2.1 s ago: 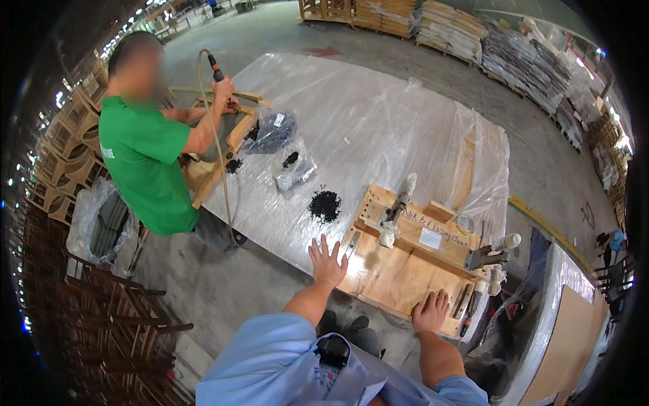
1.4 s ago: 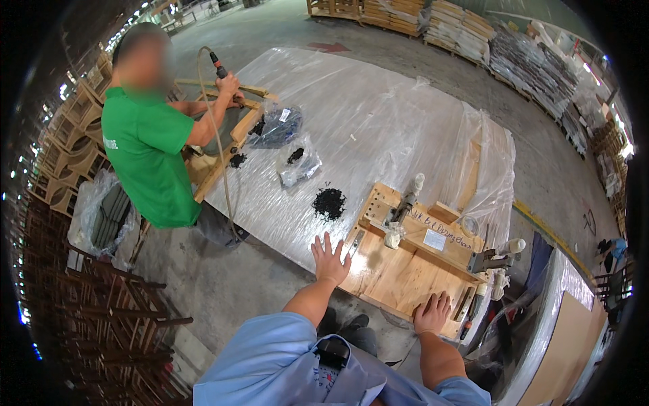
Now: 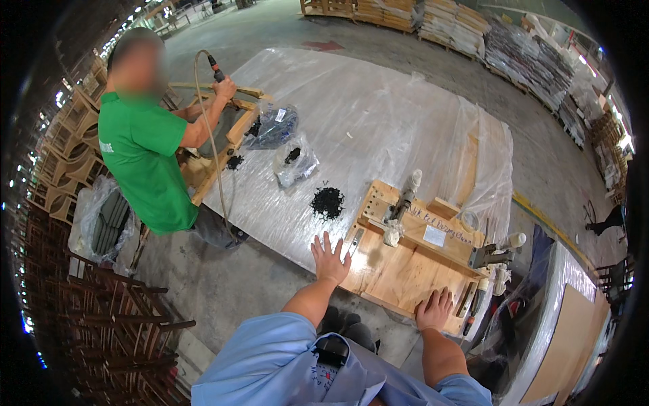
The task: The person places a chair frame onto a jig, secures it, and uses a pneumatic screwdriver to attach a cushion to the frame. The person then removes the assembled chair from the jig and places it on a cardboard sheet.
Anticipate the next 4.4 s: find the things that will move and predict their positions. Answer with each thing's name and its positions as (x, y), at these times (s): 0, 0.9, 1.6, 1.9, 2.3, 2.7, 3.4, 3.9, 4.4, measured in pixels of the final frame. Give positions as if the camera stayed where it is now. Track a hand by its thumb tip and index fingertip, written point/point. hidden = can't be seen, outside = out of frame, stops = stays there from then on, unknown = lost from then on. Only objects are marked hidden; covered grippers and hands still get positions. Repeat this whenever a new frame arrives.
left hand: (348, 255)/(340, 240) (338, 251)/(332, 239) (343, 254)/(336, 239) (346, 254)/(338, 239) (348, 253)/(341, 239) (348, 254)/(341, 239) (349, 254)/(341, 239) (338, 254)/(331, 241) (333, 243)/(326, 232)

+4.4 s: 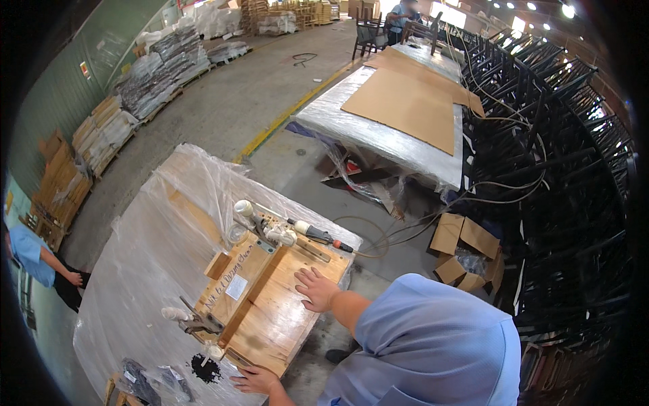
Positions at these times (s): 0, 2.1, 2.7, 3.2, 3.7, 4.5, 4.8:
left hand: (245, 368)/(237, 370) (246, 371)/(237, 373) (247, 367)/(238, 370) (253, 366)/(240, 367) (255, 360)/(243, 363) stops

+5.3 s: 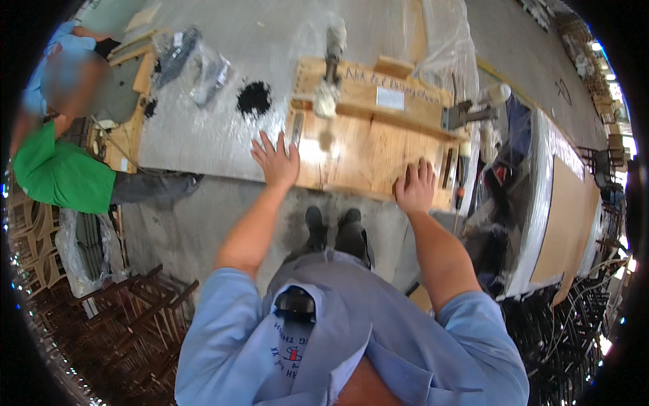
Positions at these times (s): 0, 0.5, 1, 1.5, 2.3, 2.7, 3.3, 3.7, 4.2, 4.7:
black device with red panel: (295, 303) (295, 303) hidden hidden (255, 304) (242, 317) (268, 208) (357, 233) (397, 213) (283, 140)
left hand: (293, 148)/(280, 135) (341, 312)/(369, 303) (378, 335)/(373, 332) (378, 342)/(408, 351) (274, 323)/(299, 300) (241, 317)/(275, 306) (266, 205)/(286, 204) (363, 229)/(367, 225) (406, 214)/(407, 208) (297, 146)/(285, 140)
right hand: (401, 179)/(411, 165) (404, 176)/(412, 163) (401, 175)/(410, 164) (403, 178)/(412, 164) (398, 178)/(409, 168) (397, 177)/(408, 168) (289, 362)/(265, 347) (394, 247)/(390, 228) (412, 219)/(404, 210) (396, 187)/(396, 178)

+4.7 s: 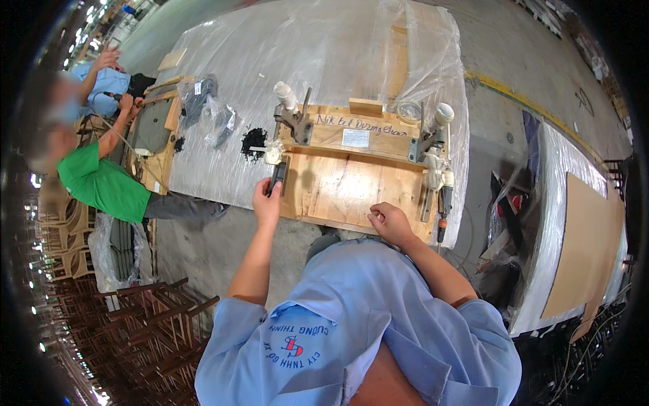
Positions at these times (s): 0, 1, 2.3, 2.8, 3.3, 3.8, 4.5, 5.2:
black device with red panel: (276, 179) (330, 176) (365, 106) (366, 105) (365, 103) (424, 75) (434, 92) (415, 138)
left hand: (282, 185)/(275, 180) (332, 186)/(324, 167) (354, 117)/(365, 97) (358, 116)/(363, 93) (358, 112)/(358, 92) (409, 92)/(408, 60) (418, 113)/(424, 79) (385, 150)/(408, 138)
right hand: (370, 219)/(372, 211) (371, 218)/(373, 217) (369, 215)/(370, 216) (369, 215)/(370, 216) (369, 215)/(370, 216) (370, 216)/(371, 217) (364, 213)/(365, 212) (418, 150)/(438, 123)

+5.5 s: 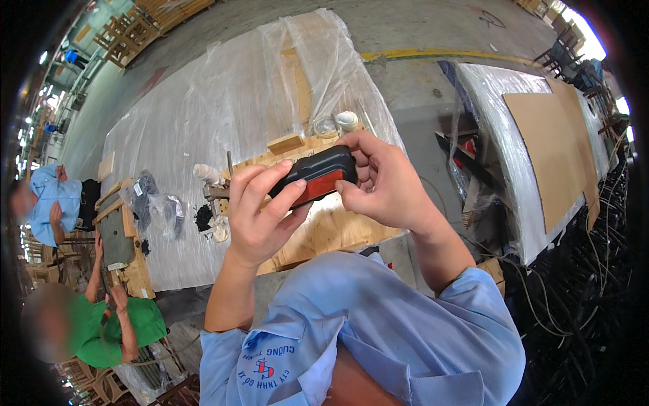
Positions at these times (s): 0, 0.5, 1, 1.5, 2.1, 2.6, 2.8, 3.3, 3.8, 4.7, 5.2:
black device with red panel: (315, 177) (317, 185) (318, 187) (317, 188) (319, 191) (319, 192) (319, 193) (308, 178) (287, 170) (314, 157) (284, 129)
left hand: (301, 198)/(304, 183) (299, 208)/(307, 188) (302, 210)/(311, 190) (301, 211)/(310, 190) (304, 213)/(312, 190) (304, 215)/(311, 190) (305, 214)/(308, 189) (292, 201)/(288, 171) (252, 173)/(290, 168) (279, 159)/(316, 157) (266, 135)/(283, 134)
right hand: (338, 187)/(335, 153) (349, 193)/(340, 173) (337, 195)/(337, 175) (335, 197)/(339, 178) (345, 200)/(340, 186) (350, 199)/(341, 186) (352, 199)/(340, 186) (347, 184)/(332, 169) (324, 241)/(322, 233) (339, 228)/(337, 232) (338, 229)/(341, 235)

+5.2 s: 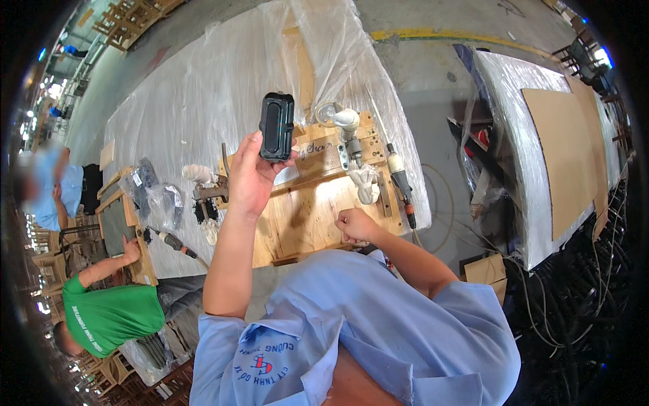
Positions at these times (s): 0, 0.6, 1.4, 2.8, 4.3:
black device with red panel: (277, 127) (282, 124) (292, 125) (296, 124) hidden
left hand: (256, 135)/(276, 132) (275, 136)/(273, 115) (280, 127)/(287, 121) (291, 140)/(289, 123) (293, 328)/(289, 325)
right hand: (339, 224)/(342, 230) (337, 222)/(341, 228) (343, 216)/(348, 218) (344, 218)/(350, 222) (254, 266)/(258, 257)

